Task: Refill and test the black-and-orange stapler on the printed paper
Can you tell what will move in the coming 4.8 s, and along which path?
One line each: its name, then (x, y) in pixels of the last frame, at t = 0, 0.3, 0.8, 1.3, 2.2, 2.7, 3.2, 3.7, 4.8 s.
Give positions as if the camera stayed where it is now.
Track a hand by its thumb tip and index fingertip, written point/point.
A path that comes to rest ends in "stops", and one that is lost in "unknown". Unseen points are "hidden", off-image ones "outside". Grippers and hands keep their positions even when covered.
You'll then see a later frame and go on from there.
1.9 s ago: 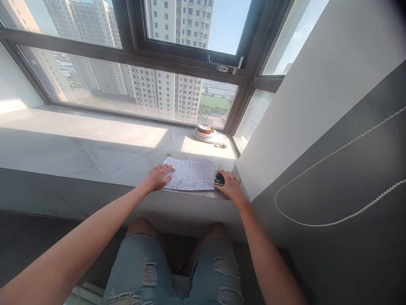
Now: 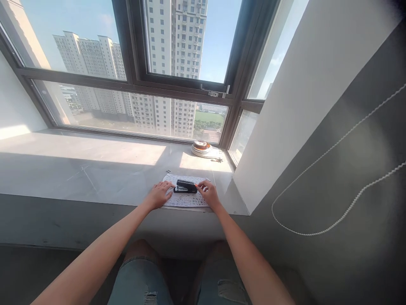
black-and-orange stapler: (186, 186) (185, 186) (185, 186) (185, 186) (186, 186) (189, 177) (184, 177) (186, 186) (188, 189)
left hand: (172, 192)/(175, 188) (173, 192)/(173, 183) (173, 192)/(172, 183) (174, 192)/(173, 183) (174, 193)/(173, 183) (160, 173)/(163, 171) (168, 178)/(168, 172) (174, 189)/(172, 186) (161, 175)/(161, 176)
right hand: (197, 185)/(198, 187) (196, 186)/(195, 185) (196, 187)/(193, 184) (196, 187)/(194, 185) (185, 189)/(186, 185) (190, 181)/(187, 176) (190, 180)/(185, 173) (183, 187)/(185, 180) (221, 178)/(219, 177)

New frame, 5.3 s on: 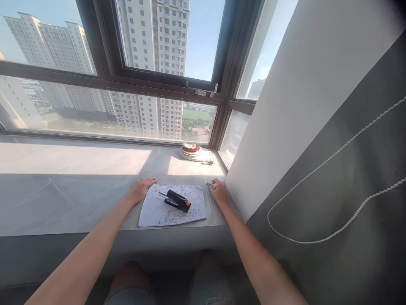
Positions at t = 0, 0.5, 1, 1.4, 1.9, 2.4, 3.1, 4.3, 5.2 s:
strip of staples: (152, 182) (149, 183) (145, 184) (165, 194) hidden hidden hidden hidden hidden
left hand: (154, 185)/(157, 183) (149, 184)/(152, 184) (147, 184)/(149, 180) (164, 195)/(168, 194) (167, 199)/(170, 198) (168, 200)/(171, 200) (168, 200)/(171, 200) (160, 203)/(161, 196) (163, 199)/(165, 191)
right hand: (212, 186)/(211, 183) (211, 186)/(209, 185) (211, 186)/(209, 184) (192, 192)/(191, 187) (180, 203)/(178, 194) stops

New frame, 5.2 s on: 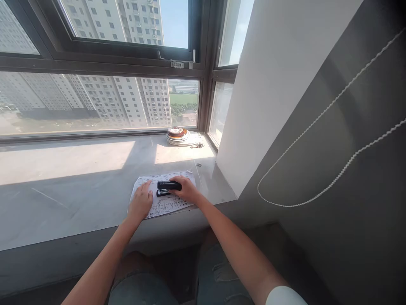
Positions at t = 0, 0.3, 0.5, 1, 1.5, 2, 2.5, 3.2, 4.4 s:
black-and-orange stapler: (169, 187) (169, 187) (169, 188) (170, 188) (209, 179) (207, 190) (197, 185) (195, 188) (193, 172)
right hand: (169, 192)/(167, 183) (169, 192)/(167, 183) (169, 192)/(168, 183) (170, 192)/(168, 183) (206, 182)/(208, 175) (203, 198)/(201, 189) (195, 192)/(193, 185) (186, 172)/(185, 179) (196, 176)/(196, 171)

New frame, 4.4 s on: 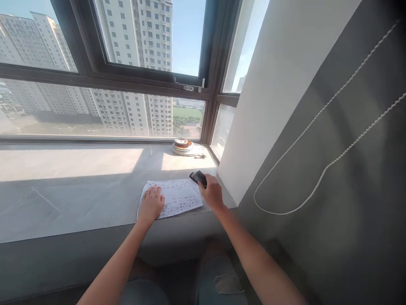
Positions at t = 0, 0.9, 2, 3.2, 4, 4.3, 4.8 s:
black-and-orange stapler: (199, 179) (198, 188) (198, 188) (179, 189) (181, 190) (181, 190) (175, 186)
left hand: (161, 196)/(161, 189) (95, 198)/(98, 193) unknown
right hand: (201, 182)/(201, 178) (209, 177)/(203, 175) (145, 187)/(138, 178) (183, 191)/(180, 184) (192, 183)/(187, 183) (189, 185)/(186, 183) (182, 189)/(173, 184)

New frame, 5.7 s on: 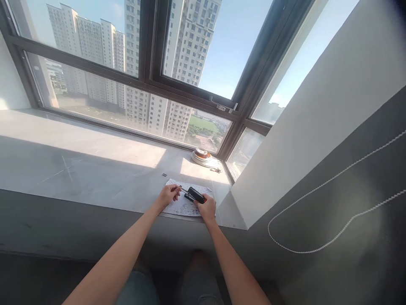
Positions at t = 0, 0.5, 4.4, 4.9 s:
strip of staples: (180, 188) (182, 192) (215, 185) (215, 186)
right hand: (196, 200)/(198, 197) (184, 193)/(177, 193) (218, 190)/(217, 189) (218, 191)/(217, 189)

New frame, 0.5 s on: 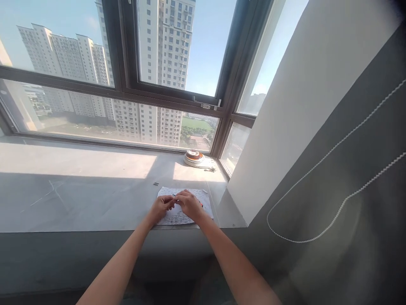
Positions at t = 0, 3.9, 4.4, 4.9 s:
strip of staples: (174, 199) (209, 185) stops
right hand: (176, 200)/(169, 201) (214, 190)/(212, 189) stops

